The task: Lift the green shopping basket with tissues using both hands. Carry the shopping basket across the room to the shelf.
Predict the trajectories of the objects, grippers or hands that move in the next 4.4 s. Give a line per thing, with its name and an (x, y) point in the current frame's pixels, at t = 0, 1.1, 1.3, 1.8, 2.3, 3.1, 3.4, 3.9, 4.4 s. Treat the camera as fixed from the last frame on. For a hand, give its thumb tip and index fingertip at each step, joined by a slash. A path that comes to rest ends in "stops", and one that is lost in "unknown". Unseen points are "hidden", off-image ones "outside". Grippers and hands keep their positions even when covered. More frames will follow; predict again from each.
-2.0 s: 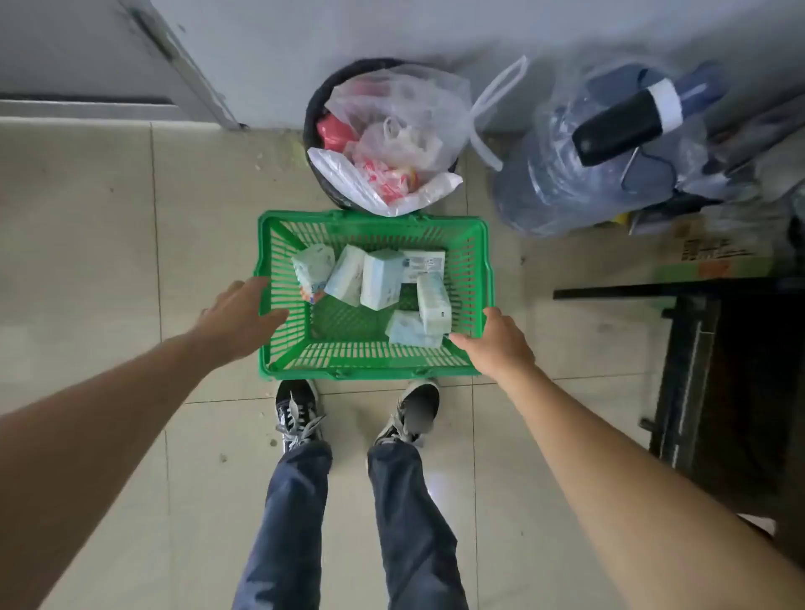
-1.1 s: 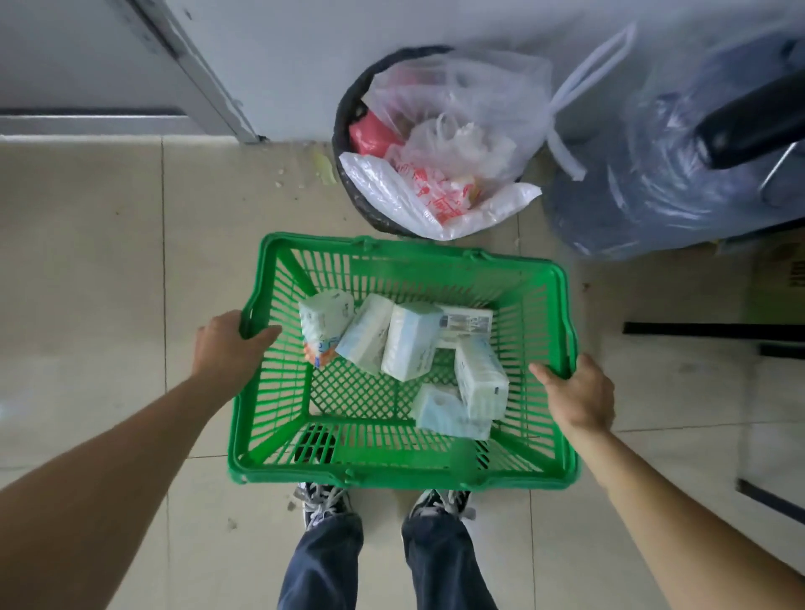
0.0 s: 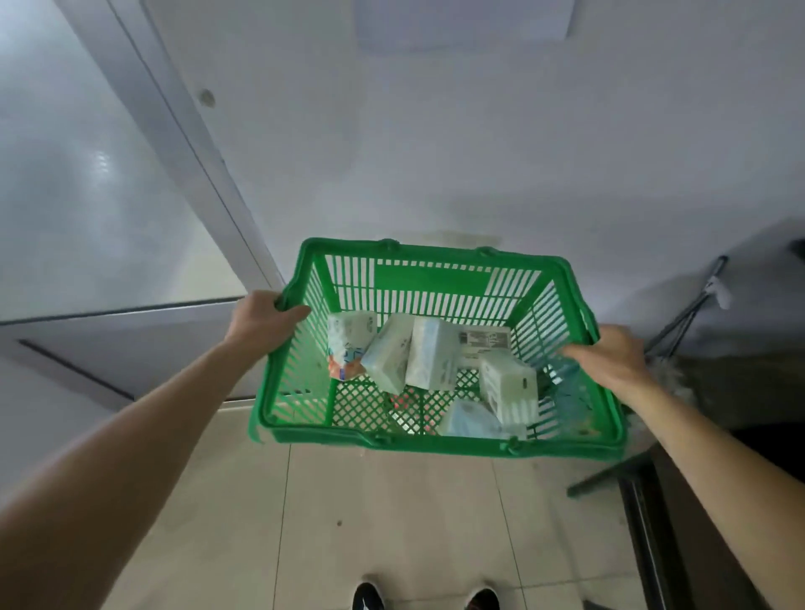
green shopping basket: (436, 350) outside outside hidden hidden hidden hidden hidden hidden
left hand: (307, 307)/(294, 327) outside/(743, 304) outside outside outside unknown
right hand: (558, 352)/(575, 360) outside unknown

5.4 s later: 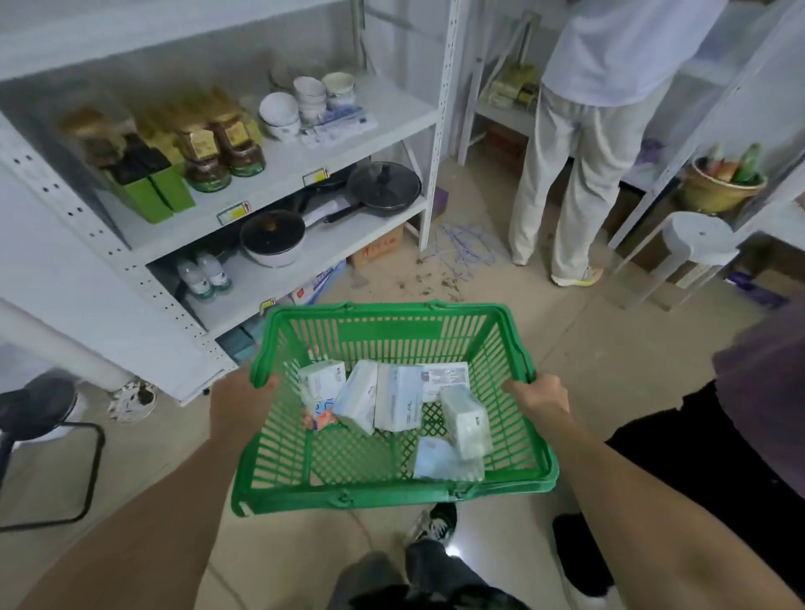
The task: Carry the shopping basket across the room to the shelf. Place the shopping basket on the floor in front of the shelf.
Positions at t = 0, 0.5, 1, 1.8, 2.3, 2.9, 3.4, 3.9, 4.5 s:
green shopping basket: (394, 407) (391, 283) (383, 226) (378, 276) (376, 304) (371, 312) stops
white and pale blue tissue pack: (399, 397) (399, 397) (399, 397) (399, 397) (399, 397) (399, 397) (399, 397) (369, 317) (370, 324)
white and pale blue tissue pack: (465, 421) (465, 421) (465, 421) (465, 421) (465, 421) (465, 421) (465, 421) (391, 311) (387, 315)
left hand: (272, 380)/(260, 403) (296, 277)/(293, 292) (305, 230)/(304, 239) (322, 296)/(323, 308) (328, 324)/(330, 337) (327, 330)/(328, 342) (369, 322)/(353, 319) (381, 319)/(365, 330) (375, 326)/(366, 333)
right hand: (505, 385)/(518, 390) (469, 260)/(478, 267) (444, 204)/(450, 206) (412, 252)/(418, 252) (406, 281)/(410, 280) (402, 286)/(408, 284) (394, 296)/(400, 298) (390, 312)/(401, 314) (385, 312)/(386, 314)

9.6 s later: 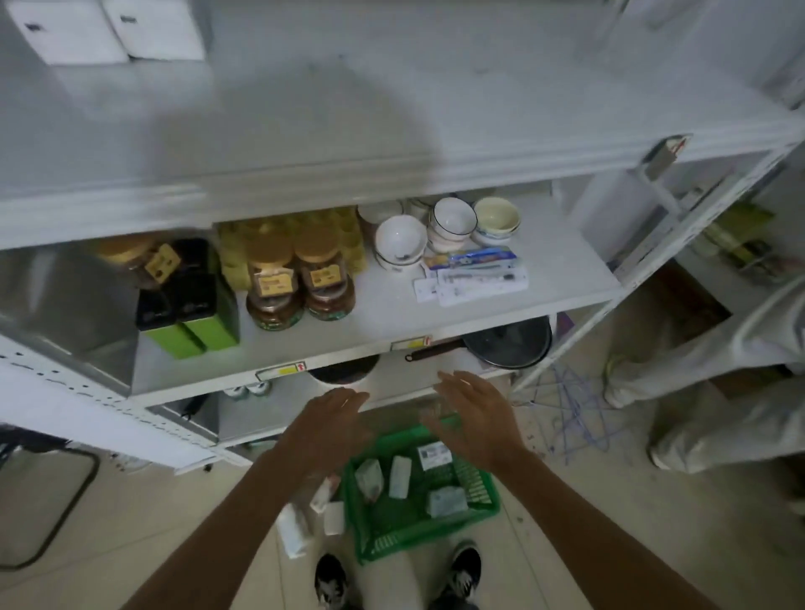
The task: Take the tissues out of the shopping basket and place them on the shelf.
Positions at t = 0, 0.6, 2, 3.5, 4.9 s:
white tissue pack with printed label: (400, 477) (400, 477) (403, 472) (421, 441) (409, 276)
pale blue tissue pack: (447, 502) (447, 502) (446, 494) (460, 451) (493, 284)
left hand: (375, 426)/(365, 392) (415, 490)/(403, 472) (417, 491)/(389, 471) (418, 459)/(421, 451) (414, 314)/(413, 294)
right hand: (423, 416)/(438, 401) (464, 487)/(472, 463) (440, 518)/(434, 484) (453, 437)/(451, 437) (481, 248)/(468, 263)

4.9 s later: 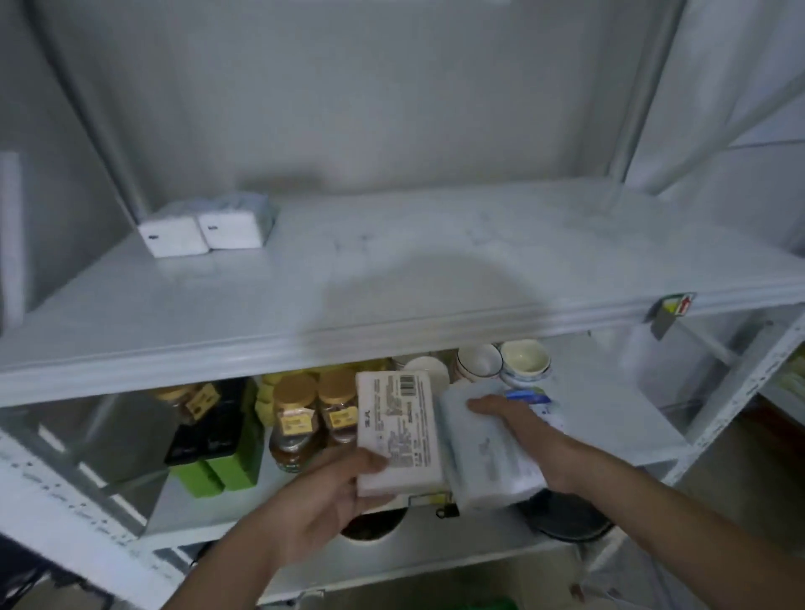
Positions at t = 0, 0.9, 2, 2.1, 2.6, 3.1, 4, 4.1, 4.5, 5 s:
white tissue pack with printed label: (398, 430) (187, 293) (136, 286) (141, 280) (146, 257) (146, 254) (144, 256) (144, 256) hidden hidden
pale blue tissue pack: (488, 444) (300, 292) (215, 279) (214, 274) (220, 253) (219, 250) (217, 250) (217, 250) hidden hidden
left hand: (391, 477)/(401, 451) (149, 309)/(180, 292) (134, 320)/(124, 274) (139, 311)/(129, 268) (144, 291)/(140, 250) (125, 273)/(79, 253) (316, 501)/(309, 445) (335, 540)/(329, 480) outside/(362, 604) outside
right hand: (472, 405)/(464, 417) (269, 245)/(267, 277) (170, 327)/(208, 256) (173, 318)/(206, 251) (173, 285)/(220, 245) (209, 256)/(269, 220) (410, 525)/(426, 478) (442, 570)/(460, 530) outside outside

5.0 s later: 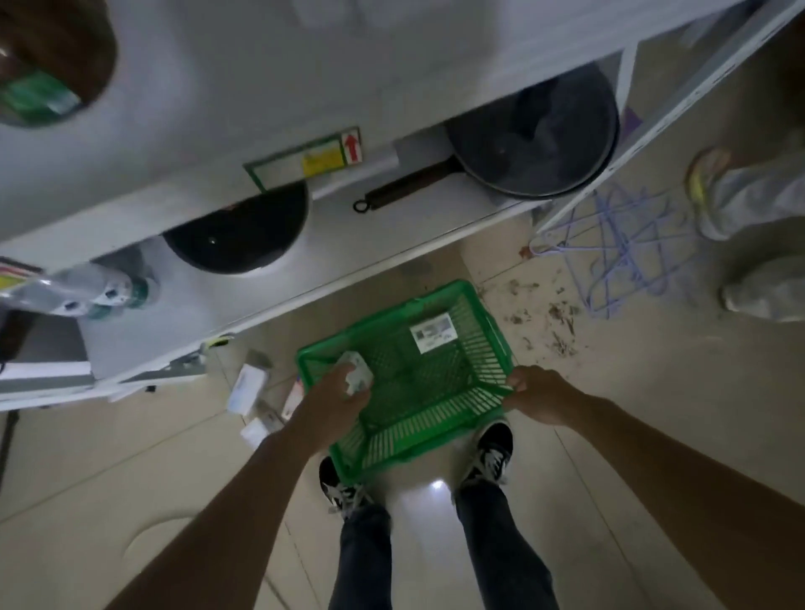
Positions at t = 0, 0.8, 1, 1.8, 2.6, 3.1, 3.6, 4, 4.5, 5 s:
tissue pack with orange and blue print: (356, 372) (356, 372) (356, 372) (353, 372) (374, 372) (359, 345) (322, 321) (164, 304) hidden hidden
white tissue pack with barcode and orange side: (433, 332) (433, 332) (433, 332) (428, 345) (419, 349) (411, 325) (411, 290) (393, 213) hidden hidden
left hand: (370, 393)/(355, 369) (366, 381)/(347, 380) (368, 389)/(348, 390) (368, 382)/(351, 391) (387, 376)/(377, 370) (374, 355)/(368, 348) (344, 347)/(337, 328) (172, 378)/(205, 343) unknown
right hand: (503, 401)/(510, 376) (439, 363)/(438, 346) (433, 353)/(423, 329) (428, 361)/(421, 334) (408, 339)/(410, 345) (400, 308)/(400, 318) (392, 256)/(389, 270) (332, 96)/(340, 164) unknown

